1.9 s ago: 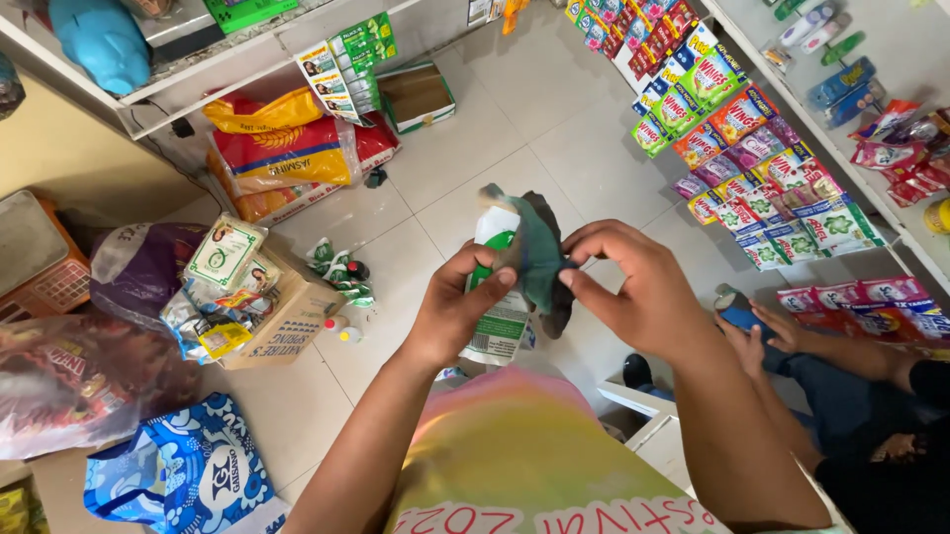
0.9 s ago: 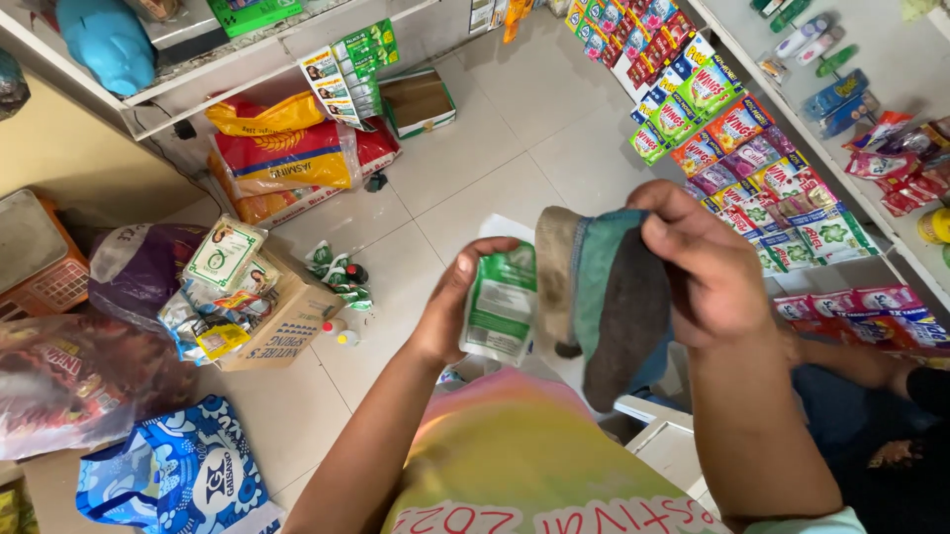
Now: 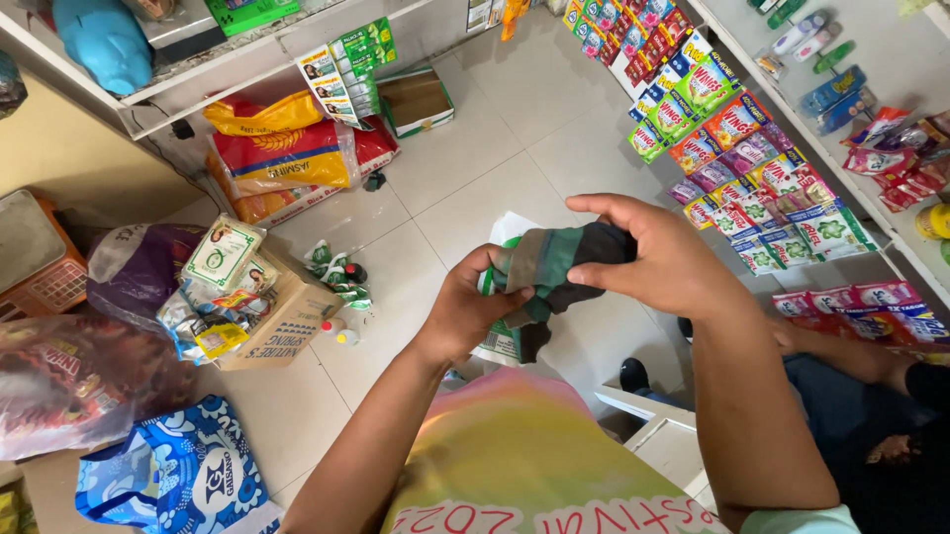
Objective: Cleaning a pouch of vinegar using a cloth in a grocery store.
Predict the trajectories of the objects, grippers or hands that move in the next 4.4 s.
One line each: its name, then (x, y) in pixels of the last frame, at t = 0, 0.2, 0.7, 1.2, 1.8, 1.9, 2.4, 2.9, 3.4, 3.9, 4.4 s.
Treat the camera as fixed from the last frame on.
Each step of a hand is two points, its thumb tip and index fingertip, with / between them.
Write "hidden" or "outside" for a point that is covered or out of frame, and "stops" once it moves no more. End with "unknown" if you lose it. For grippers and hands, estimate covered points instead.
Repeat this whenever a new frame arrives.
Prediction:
green and white vinegar pouch: (505, 294) (507, 299) (491, 281) (499, 265) (494, 264) (494, 262) (495, 271) (511, 295) (510, 285) stops
blue, teal and dark striped cloth: (558, 268) (562, 268) (540, 257) (521, 299) (531, 291) (534, 292) (551, 273) (548, 274) (548, 238) (517, 274) (522, 284)
left hand: (530, 291)/(524, 273) (535, 298)/(533, 271) (504, 273)/(508, 251) (514, 301)/(495, 304) (503, 289)/(489, 267) (502, 289)/(482, 269) (487, 282)/(484, 255) (526, 287)/(529, 263) (512, 264)/(515, 245) (492, 264)/(508, 244) (494, 267)/(515, 252)
right hand: (575, 275)/(567, 204) (574, 266)/(571, 198) (602, 260)/(603, 198) (564, 312)/(558, 261) (567, 273)/(573, 245) (569, 275)/(562, 244) (587, 243)/(592, 232) (567, 254)/(558, 210) (564, 237)/(592, 187) (541, 287)/(536, 248) (540, 276)/(543, 239)

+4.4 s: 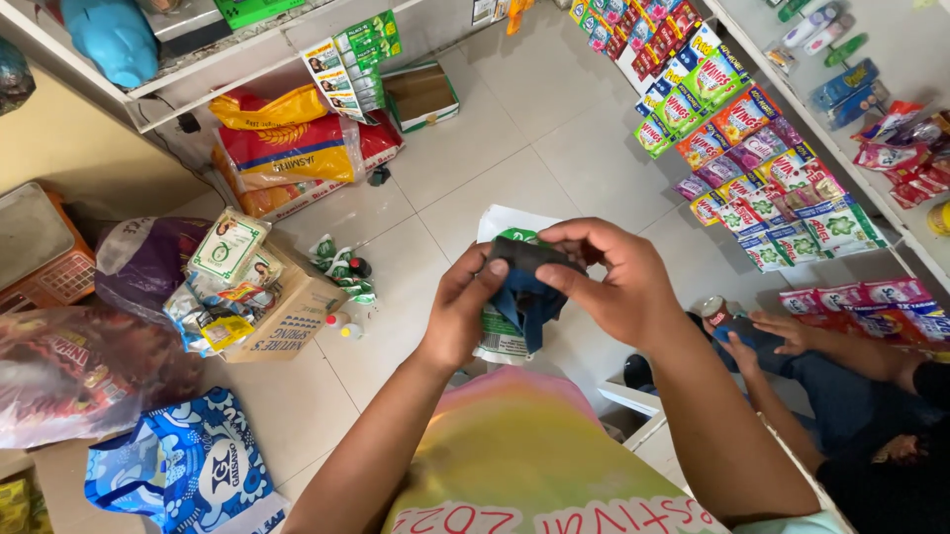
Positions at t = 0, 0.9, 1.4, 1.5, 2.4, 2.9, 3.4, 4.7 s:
green and white vinegar pouch: (512, 285) (506, 287) (501, 280) (505, 282) (496, 280) (491, 263) (514, 281) (515, 280)
blue, teal and dark striped cloth: (525, 285) (517, 262) (516, 256) (519, 257) (499, 253) (491, 284) (512, 246) (535, 240)
left hand: (497, 268)/(519, 252) (506, 274)/(510, 239) (493, 266)/(499, 235) (496, 268)/(501, 237) (481, 272)/(489, 232) (455, 247)/(441, 186) (498, 275)/(470, 202) (462, 260)/(490, 200)
right hand: (544, 276)/(547, 239) (516, 295)/(518, 226) (690, 485)/(719, 463) (713, 516)/(753, 493) (490, 307)/(483, 229) (517, 310)/(482, 270) (539, 267)/(505, 232) (541, 263)/(533, 221)

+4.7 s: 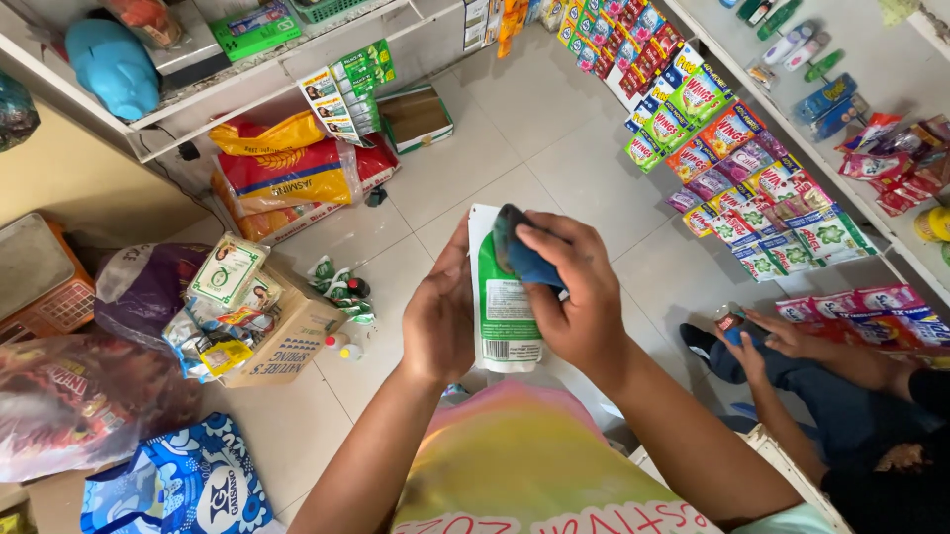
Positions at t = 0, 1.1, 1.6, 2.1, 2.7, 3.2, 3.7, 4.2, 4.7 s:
green and white vinegar pouch: (506, 289) (509, 267) (500, 265) (522, 283) (486, 274) (503, 294) (475, 275) (492, 289) (490, 279)
blue, teal and dark striped cloth: (524, 249) (500, 298) (491, 328) (504, 299) (484, 337) (489, 270) (464, 346) (486, 294) (502, 307)
left hand: (453, 270)/(480, 211) (447, 248)/(520, 247) (441, 242)/(522, 236) (460, 264)/(528, 263) (426, 258)/(505, 240) (448, 273)/(503, 260) (429, 259)/(497, 242) (434, 272)/(497, 258) (446, 273)/(504, 254)
right hand: (531, 272)/(521, 231) (525, 307)/(482, 298) (522, 336)/(479, 318) (533, 310)/(490, 291) (517, 352)/(469, 332) (513, 299)/(475, 263) (486, 355)/(450, 341) (511, 316)/(472, 285) (526, 325)/(484, 299)

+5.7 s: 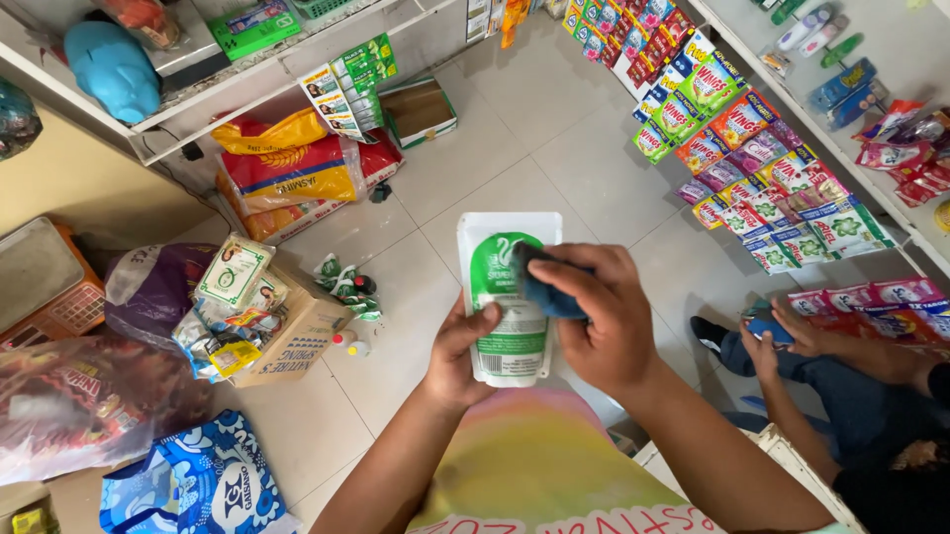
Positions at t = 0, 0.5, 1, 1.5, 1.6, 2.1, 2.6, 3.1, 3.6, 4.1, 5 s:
green and white vinegar pouch: (509, 298) (474, 275) (515, 305) (466, 276) (478, 281) (471, 282) (487, 290) (482, 285) (499, 291) (515, 300) (486, 273)
blue, teal and dark striped cloth: (548, 283) (520, 332) (556, 270) (527, 330) (536, 310) (532, 305) (547, 277) (535, 321) (555, 296) (569, 276) (562, 301)
left hand: (492, 309)/(512, 267) (459, 285)/(488, 240) (499, 319)/(519, 271) (456, 293)/(480, 239) (467, 301)/(491, 245) (460, 297)/(489, 249) (477, 310)/(494, 262) (476, 296)/(489, 254) (489, 307)/(499, 263) (503, 314)/(515, 269) (479, 294)/(487, 247)
right hand: (562, 294)/(536, 265) (539, 344)/(511, 314) (568, 284)/(549, 251) (529, 343)/(519, 308) (536, 321)/(528, 290) (524, 321)/(522, 282) (536, 294)/(538, 256) (527, 333)/(529, 297) (542, 311)/(547, 274) (552, 288)/(560, 253) (535, 327)/(549, 275)

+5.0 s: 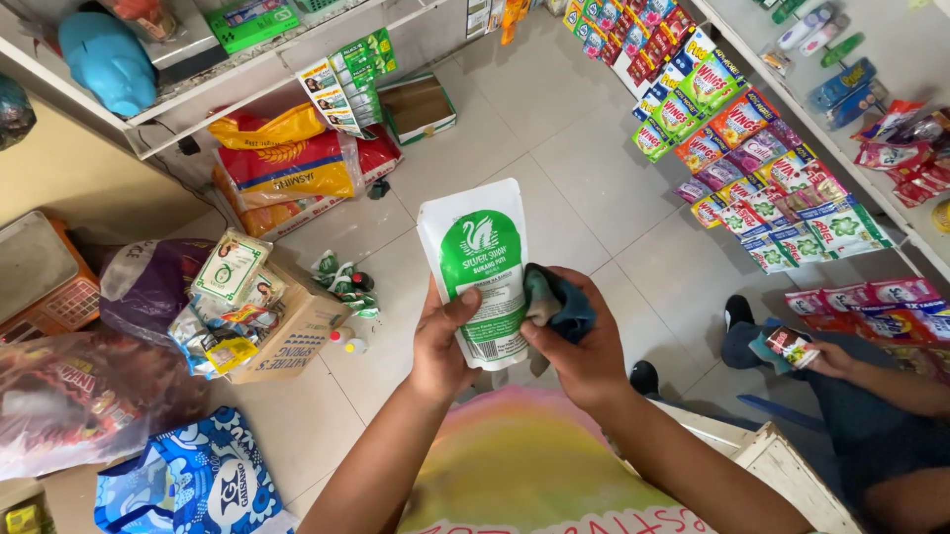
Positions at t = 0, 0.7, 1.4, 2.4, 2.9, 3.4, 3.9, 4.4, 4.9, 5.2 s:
green and white vinegar pouch: (479, 274) (483, 275) (486, 289) (499, 300) (490, 293) (509, 295) (514, 312) (509, 308) (505, 308) (473, 288)
blue, teal and dark striped cloth: (557, 303) (547, 327) (507, 359) (508, 334) (511, 324) (498, 364) (540, 269) (498, 371) (524, 290) (516, 357)
left hand: (473, 296)/(481, 249) (484, 273)/(446, 225) (433, 280)/(511, 258) (440, 286)/(534, 287) (440, 281)/(524, 253) (457, 275)/(534, 255) (461, 284)/(542, 285) (437, 277)/(544, 264) (462, 289)/(521, 273) (421, 263)/(494, 220)
right hand: (529, 328)/(543, 277) (520, 350)/(541, 302) (509, 378)/(493, 329) (537, 338)/(500, 324) (493, 366)/(491, 320) (498, 374)/(470, 351) (532, 282)/(515, 255) (498, 379)/(475, 365) (515, 296)/(498, 267) (503, 367)/(486, 341)

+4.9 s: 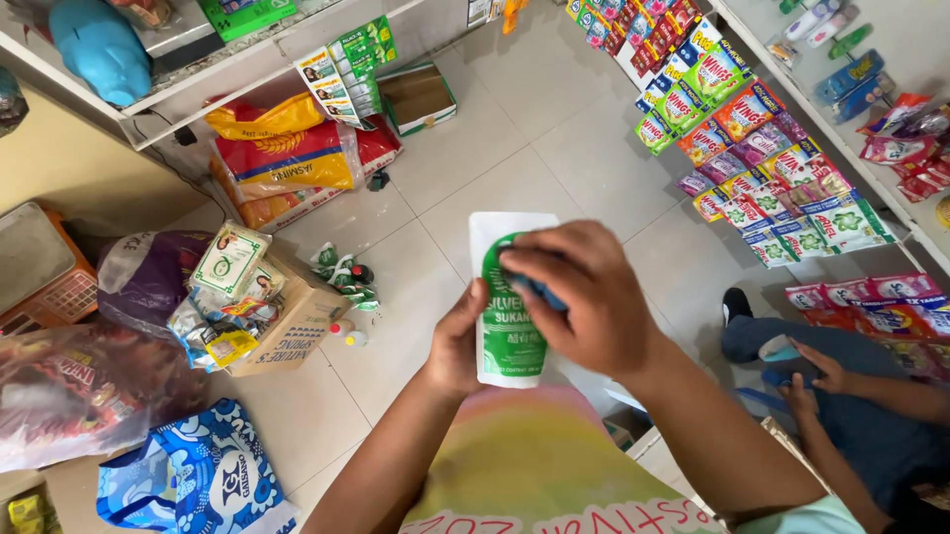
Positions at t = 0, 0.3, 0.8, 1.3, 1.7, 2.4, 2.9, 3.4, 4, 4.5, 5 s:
green and white vinegar pouch: (512, 300) (482, 278) (479, 269) (490, 300) (512, 322) (533, 350) (532, 341) (537, 347) (534, 354) (530, 348) (525, 346)
blue, teal and dark striped cloth: (534, 280) (525, 348) (521, 366) (554, 324) (553, 268) (532, 286) (582, 279) (571, 283) (546, 305) (563, 296) (553, 299)
left hand: (470, 280)/(529, 264) (430, 252)/(503, 210) (444, 262)/(499, 202) (469, 321)/(524, 245) (502, 355)/(536, 288) (527, 371)/(562, 306) (524, 370)/(562, 295) (533, 372)/(571, 305) (532, 373)/(563, 303) (524, 367)/(556, 307) (517, 362)/(553, 305)
right hand: (525, 287)/(509, 257) (512, 359)/(496, 332) (524, 372)/(503, 357) (539, 322)/(529, 302) (537, 270)/(530, 243) (524, 296)/(512, 271) (566, 285)/(559, 263) (558, 291)/(551, 268) (534, 316)/(523, 294) (551, 308)/(538, 282) (544, 313)/(530, 289)

